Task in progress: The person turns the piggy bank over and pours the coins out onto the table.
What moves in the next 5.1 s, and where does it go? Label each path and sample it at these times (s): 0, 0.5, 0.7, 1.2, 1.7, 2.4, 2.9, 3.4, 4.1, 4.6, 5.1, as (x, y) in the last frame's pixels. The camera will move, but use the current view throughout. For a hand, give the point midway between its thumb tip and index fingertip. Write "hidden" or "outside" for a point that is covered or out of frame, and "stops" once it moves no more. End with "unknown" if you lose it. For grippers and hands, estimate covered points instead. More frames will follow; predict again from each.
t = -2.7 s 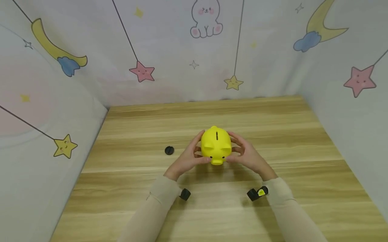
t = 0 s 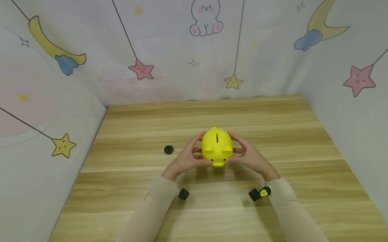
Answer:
right hand: (223, 145) (222, 147) (221, 148) (221, 147) (220, 147) (220, 146) (220, 148) (217, 143) (215, 141) (216, 146) (217, 146)

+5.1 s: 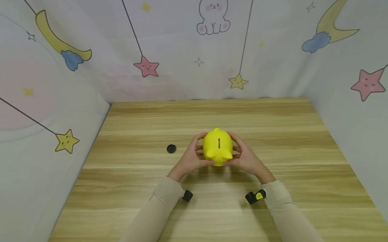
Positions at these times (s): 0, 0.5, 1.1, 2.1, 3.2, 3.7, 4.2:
right hand: (221, 147) (221, 147) (221, 146) (221, 147) (223, 145) (224, 139) (223, 144)

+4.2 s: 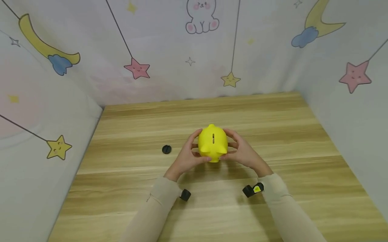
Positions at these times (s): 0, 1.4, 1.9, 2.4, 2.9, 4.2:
left hand: (203, 142) (200, 142) (200, 138) (200, 143) (201, 145) (198, 135)

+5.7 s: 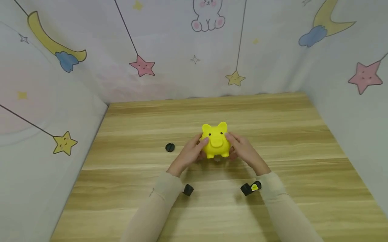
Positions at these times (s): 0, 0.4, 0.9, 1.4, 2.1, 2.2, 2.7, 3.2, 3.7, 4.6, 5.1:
yellow piggy bank: (216, 141) (216, 141) (216, 142) (215, 144) (215, 145) (215, 145) (215, 146) (216, 149) (214, 144) stops
left hand: (203, 135) (205, 139) (205, 142) (206, 143) (206, 144) (207, 145) (208, 147) (205, 141) (205, 138) (206, 143) (206, 144)
right hand: (220, 135) (220, 139) (220, 142) (218, 145) (218, 146) (219, 147) (219, 147) (220, 144) (219, 140) (220, 144) (221, 144)

